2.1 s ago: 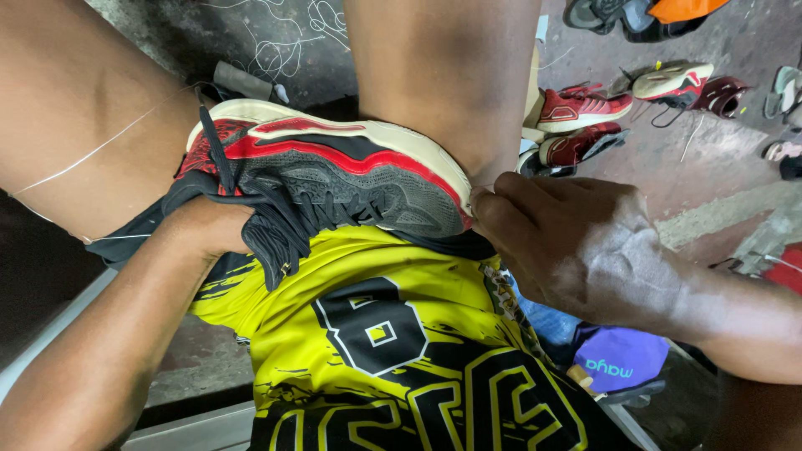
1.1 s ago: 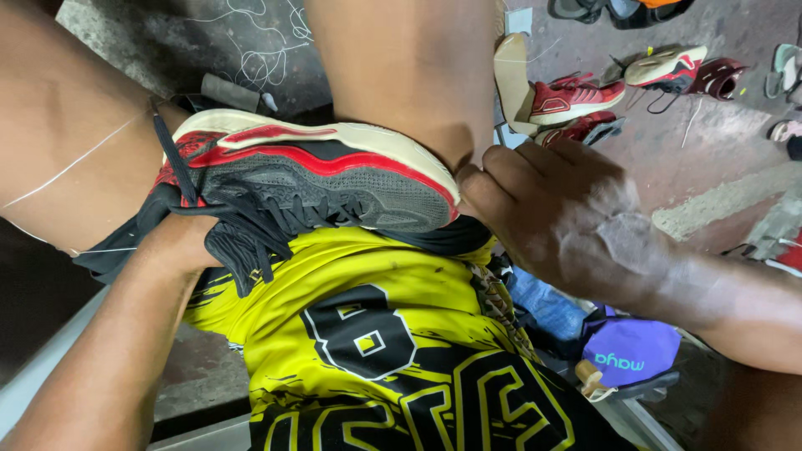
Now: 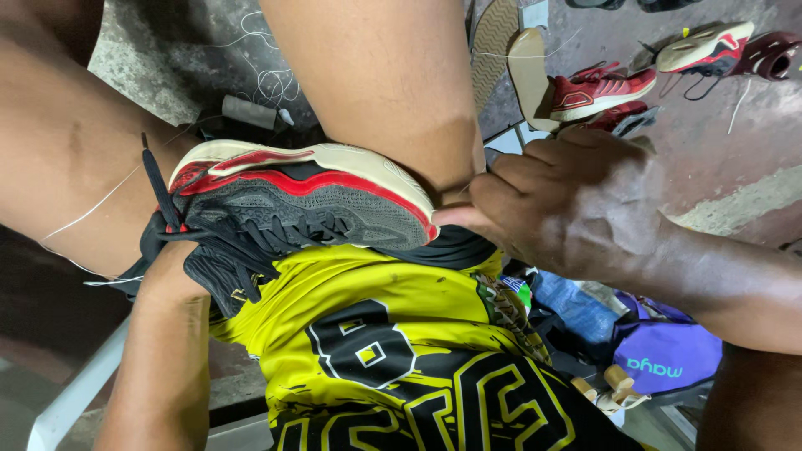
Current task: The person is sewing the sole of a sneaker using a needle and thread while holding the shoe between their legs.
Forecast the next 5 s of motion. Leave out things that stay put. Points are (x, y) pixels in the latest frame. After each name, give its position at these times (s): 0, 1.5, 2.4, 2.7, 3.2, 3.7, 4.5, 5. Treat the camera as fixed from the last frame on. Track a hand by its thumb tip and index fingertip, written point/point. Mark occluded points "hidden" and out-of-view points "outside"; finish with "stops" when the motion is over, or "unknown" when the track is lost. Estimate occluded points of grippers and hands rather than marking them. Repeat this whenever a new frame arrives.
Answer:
grey and red sneaker with cream sole: (291, 210) (264, 249) (298, 207) (301, 178) (321, 158) (332, 165) (310, 174) (287, 220)
wooden-handled stitching awl: (461, 192) hidden hidden (443, 168) (474, 155) (482, 166) hidden hidden
white sewing thread: (90, 209) hidden hidden (249, 230) (179, 231) (173, 224) (156, 229) (88, 227)
left hand: (237, 218)/(239, 190) (252, 345)/(245, 333) outside/(19, 432) (198, 327)/(152, 267) outside/(11, 361) outside outside (400, 252)/(362, 153)
right hand: (446, 233)/(497, 202) (431, 241)/(423, 194) (399, 214)/(373, 185) (405, 192)/(380, 156) (427, 178)/(405, 136) (437, 183)/(419, 144) (412, 198)/(399, 149) (383, 232)/(372, 177)

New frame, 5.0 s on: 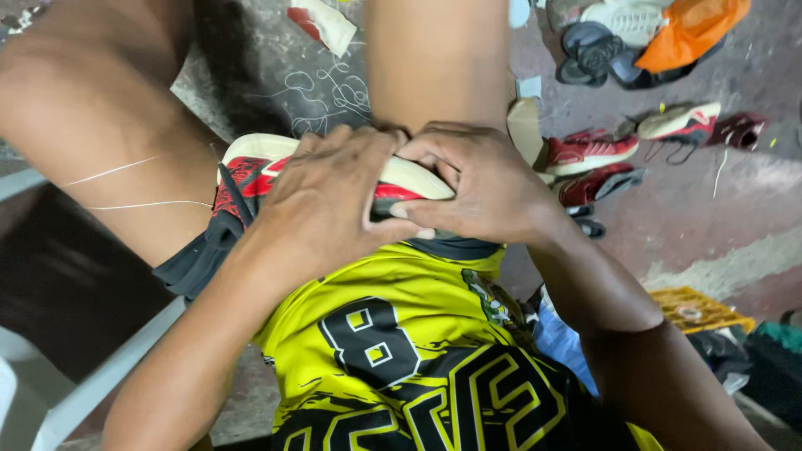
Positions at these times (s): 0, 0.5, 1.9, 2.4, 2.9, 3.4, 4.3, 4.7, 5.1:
grey and red sneaker with cream sole: (320, 190) (338, 178) (329, 175) (327, 172) (314, 171) (282, 176) (291, 184) (306, 184) (306, 179)
wooden-handled stitching awl: hidden (515, 149) (465, 224) hidden hidden hidden (409, 226) stops
left hand: (415, 231)/(391, 140) (423, 236)/(422, 161) (408, 239)/(402, 168) (405, 234)/(401, 163) (404, 227)/(406, 162) (381, 230)/(371, 155) (200, 246)/(202, 230) (254, 238)/(252, 233) (255, 215)/(240, 226)
right hand: (401, 212)/(397, 162) (525, 123)/(482, 123) (481, 241)/(443, 209) (484, 242)/(439, 201) (498, 250)/(452, 200) (462, 235)/(450, 211) (315, 239)/(296, 243) (335, 242)/(319, 239) (326, 254)/(321, 247)

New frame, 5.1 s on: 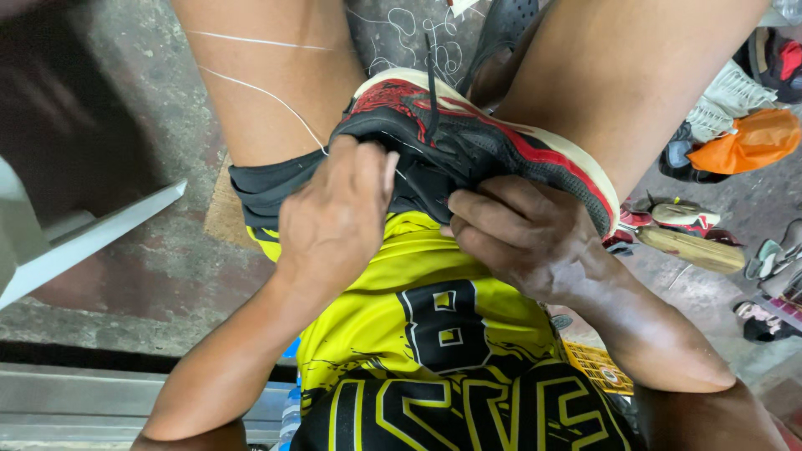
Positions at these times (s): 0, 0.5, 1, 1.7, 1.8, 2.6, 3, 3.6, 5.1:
grey and red sneaker with cream sole: (476, 153) (477, 153) (473, 161) (472, 162) (473, 158) (468, 164) (453, 185) (488, 173) (459, 169)
white sewing thread: (273, 96) (267, 92) (262, 101) (260, 103) (264, 99) (254, 135) (278, 190) (423, 183) (277, 91)
left hand: (391, 164)/(369, 170) (374, 161)/(368, 155) (372, 165)/(372, 161) (398, 178)/(373, 172) (386, 181)/(380, 172) (397, 217)/(362, 213) (441, 318)/(415, 304) (412, 191)/(411, 190) (384, 239)/(402, 200)
right hand: (457, 235)/(462, 226) (438, 213)/(448, 201) (440, 241)/(448, 236) (469, 191)/(474, 164) (475, 199)/(481, 183) (519, 213)/(530, 189) (532, 221)/(519, 178) (481, 219)/(474, 193) (495, 252)/(488, 237)

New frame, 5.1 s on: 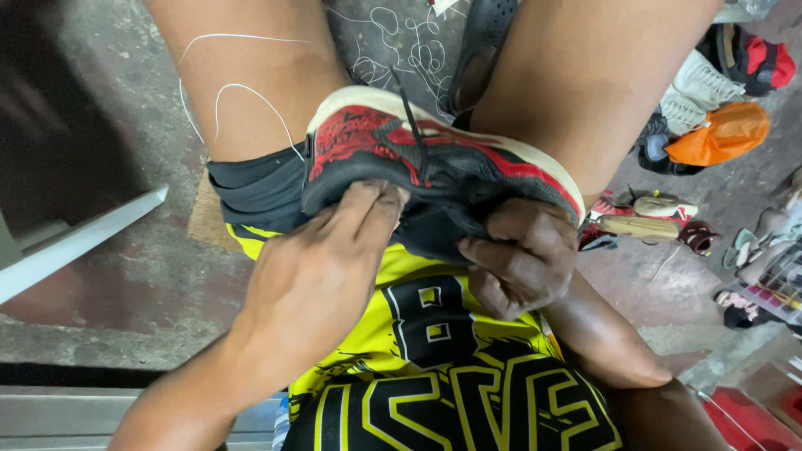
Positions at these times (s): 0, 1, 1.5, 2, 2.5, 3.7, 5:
grey and red sneaker with cream sole: (441, 173) (481, 159) (460, 171) (458, 187) (442, 184) (432, 166) (438, 167)
white sewing thread: (257, 94) (402, 203) (220, 126) (242, 109) (228, 115) (215, 116) (231, 121)
left hand: (367, 244)/(384, 204) (376, 218)/(378, 212) (365, 234)/(352, 235) (435, 213)/(449, 189) (426, 203)/(439, 184) (386, 188)/(400, 173) (417, 174)/(426, 163)
right hand: (479, 256)/(471, 241) (469, 256)/(469, 248) (446, 308)/(434, 282) (426, 326)/(409, 303) (594, 268)/(608, 219) (568, 243)/(579, 224) (593, 237)/(605, 219)

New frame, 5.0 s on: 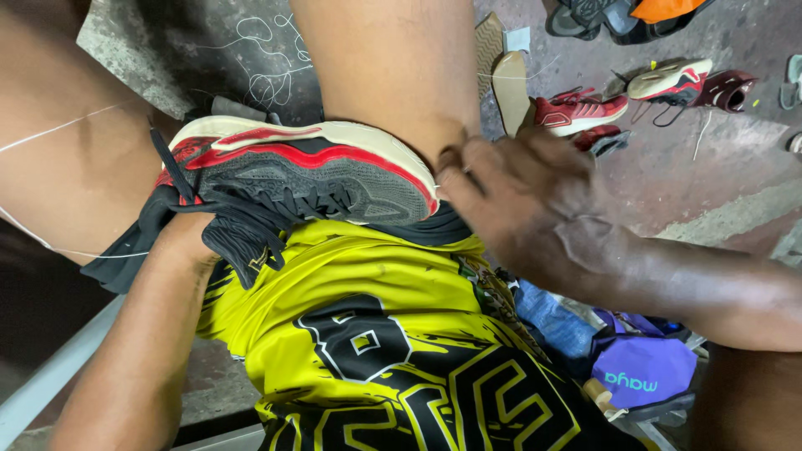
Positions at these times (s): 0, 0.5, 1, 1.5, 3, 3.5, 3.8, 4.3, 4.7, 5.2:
grey and red sneaker with cream sole: (298, 182) (295, 182) (285, 194) (298, 180) stops
wooden-handled stitching awl: hidden (476, 182) hidden hidden (524, 188) (555, 184) (522, 220) (541, 192) (548, 180) (517, 216)
white sewing thread: (50, 247) (58, 230) (453, 198) (454, 217) (453, 188) (458, 206) (460, 222) (510, 145) (464, 188) (467, 198)
left hand: (294, 192)/(305, 174) (286, 193)/(298, 176) (247, 226)/(257, 211) (344, 249)/(347, 212) (428, 184)/(427, 182) (430, 227)/(459, 141) (481, 249)/(496, 124) (481, 257)/(478, 115) (481, 247)/(474, 105) (480, 237)/(464, 94)
right hand: (460, 197)/(461, 173) (463, 197)/(514, 185) (492, 176)/(552, 163) (475, 207)/(543, 193) (466, 205)/(474, 199) (495, 206)/(508, 200) (456, 231)/(471, 218) (686, 53)/(687, 54) (579, 108)/(556, 114) (511, 224)/(505, 177)

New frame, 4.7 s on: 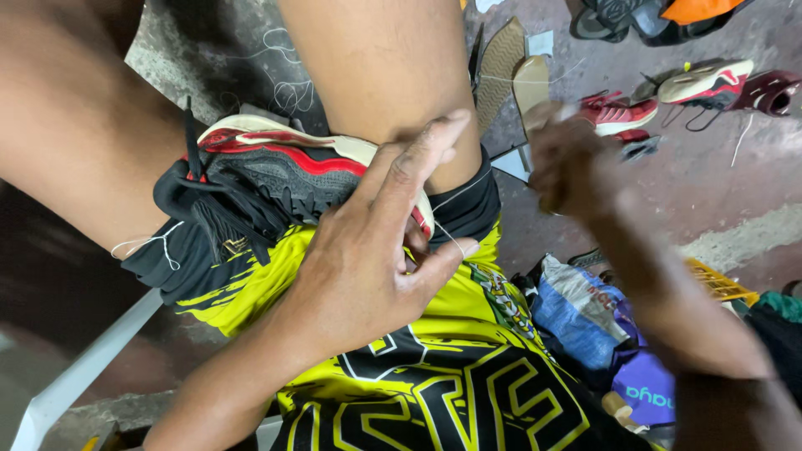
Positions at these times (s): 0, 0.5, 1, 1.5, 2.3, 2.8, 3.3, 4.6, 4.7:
grey and red sneaker with cream sole: (286, 182) (286, 182) (286, 182) (292, 196) (298, 188) (296, 189) (288, 190) (263, 193) (261, 202)
wooden-handled stitching awl: (551, 188) (510, 222) (520, 213) (470, 202) (466, 198) (464, 214) (453, 221) (416, 251) (413, 242)
white sewing thread: (461, 194) (458, 204) (466, 200) (447, 188) (170, 242) (122, 213) (116, 216) (104, 227) (115, 238)
left hand: (466, 252)/(453, 115) (465, 242)/(445, 105) (207, 234)/(222, 221) (229, 249)/(214, 251) (103, 251)/(114, 235) (227, 231)/(227, 237) (242, 223)/(249, 227) (265, 236)/(252, 238) (267, 240)/(260, 238)
right hand: (584, 116)/(561, 121) (507, 231)/(501, 184) (499, 241)/(487, 153) (420, 233)/(427, 172) (424, 226)/(434, 162) (417, 240)/(426, 178) (408, 254)/(411, 169) (368, 260)/(397, 260) (364, 253)/(395, 254)

